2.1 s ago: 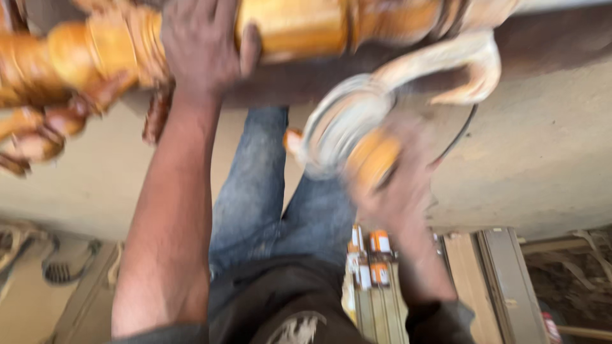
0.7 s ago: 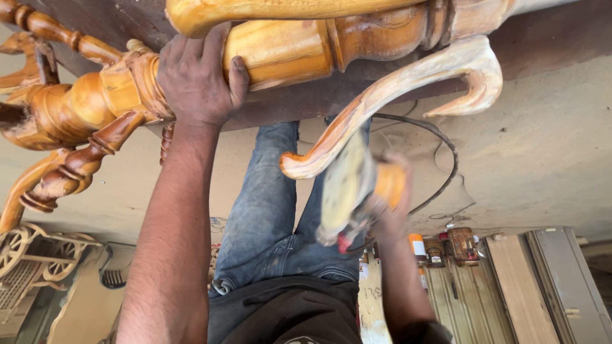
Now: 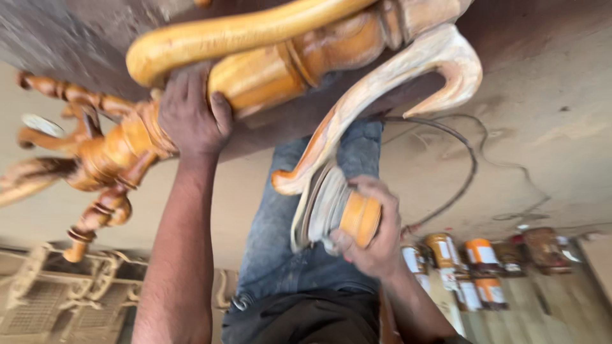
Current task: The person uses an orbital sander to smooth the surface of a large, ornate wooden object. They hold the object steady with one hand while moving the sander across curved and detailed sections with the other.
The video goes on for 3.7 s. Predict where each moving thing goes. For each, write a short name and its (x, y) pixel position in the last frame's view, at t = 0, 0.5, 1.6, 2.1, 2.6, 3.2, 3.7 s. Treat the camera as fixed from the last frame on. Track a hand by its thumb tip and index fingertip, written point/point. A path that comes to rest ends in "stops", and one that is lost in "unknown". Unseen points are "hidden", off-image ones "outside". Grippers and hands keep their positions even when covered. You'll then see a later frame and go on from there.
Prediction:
orange and grey orbital sander: (338, 211) (356, 172) (359, 133) (368, 130) (355, 167) (409, 132) (398, 136)
left hand: (219, 89)/(207, 65) (212, 88)/(203, 62) (205, 86)/(197, 58) (209, 85)/(200, 60) (210, 86)/(205, 69) (240, 92)/(229, 79) (240, 80)/(228, 69)
right hand: (338, 230)/(368, 184) (347, 199)/(387, 154) (351, 159)/(386, 118) (363, 162)/(392, 120) (340, 196)/(389, 157) (389, 148)/(446, 135) (380, 155)/(443, 131)

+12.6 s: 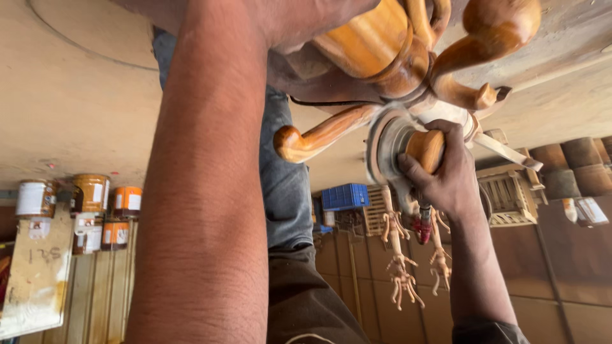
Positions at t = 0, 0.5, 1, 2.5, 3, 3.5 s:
orange and grey orbital sander: (405, 150) (392, 153) (300, 166) (391, 152) (385, 145) (325, 167)
left hand: (320, 35)/(352, 8) (309, 44)/(355, 5) (270, 36)/outside unknown
right hand: (402, 157)/(433, 125) (381, 169)/(421, 132) (301, 197)/(334, 147) (384, 164)/(419, 132) (381, 162)/(416, 121) (325, 195)/(360, 151)

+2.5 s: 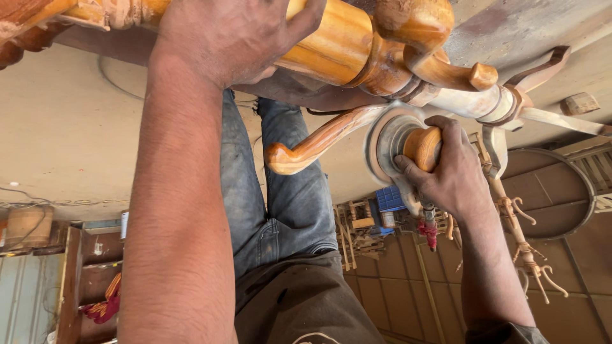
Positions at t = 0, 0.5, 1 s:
orange and grey orbital sander: (406, 147) (396, 141) (328, 174)
right hand: (400, 161)/(435, 121) (394, 159)/(427, 111) (333, 200)/(358, 153)

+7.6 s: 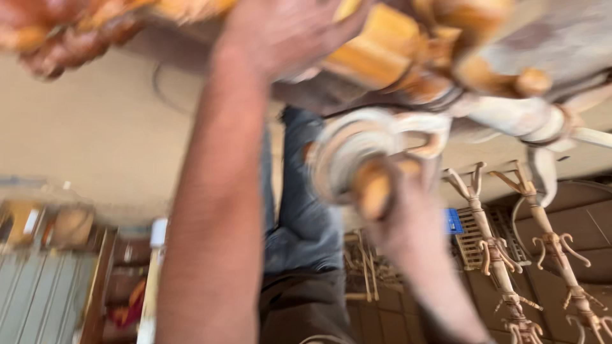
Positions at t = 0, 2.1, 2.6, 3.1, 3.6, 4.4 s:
orange and grey orbital sander: (358, 164) (327, 188) (370, 186) (341, 175) (353, 171) (340, 162)
right hand: (351, 202)/(380, 159) (312, 197)/(338, 205) (353, 201)/(399, 196) (326, 209)/(328, 189) (322, 175)/(373, 192) (337, 175)/(374, 181)

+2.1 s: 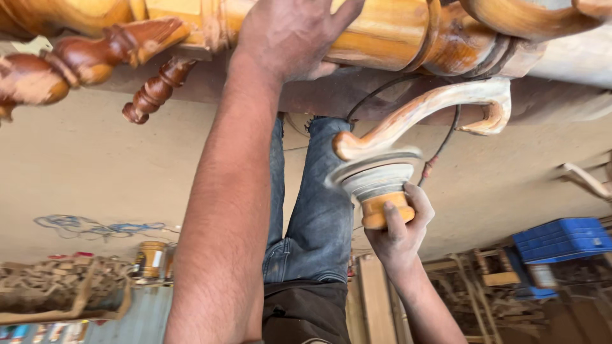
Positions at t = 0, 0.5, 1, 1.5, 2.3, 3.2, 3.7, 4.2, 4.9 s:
orange and grey orbital sander: (380, 187) (429, 180) (390, 170) (406, 166) (388, 158) (367, 147) (284, 182) (325, 191) (301, 178)
left hand: (326, 60)/outside (330, 124)/(333, 121) (409, 280)/(357, 203) (430, 241)/(432, 204) (392, 216)/(403, 191) (377, 186)/(394, 164) (295, 194)/(295, 190) (341, 232)/(363, 227) (291, 233)/(287, 194)
right hand: (368, 202)/(392, 202) (415, 200)/(466, 184) (382, 210)/(377, 186) (374, 177)/(431, 183) (387, 172)/(431, 171) (369, 170)/(399, 167) (256, 212)/(296, 204) (274, 203)/(326, 225) (282, 183)/(321, 196)

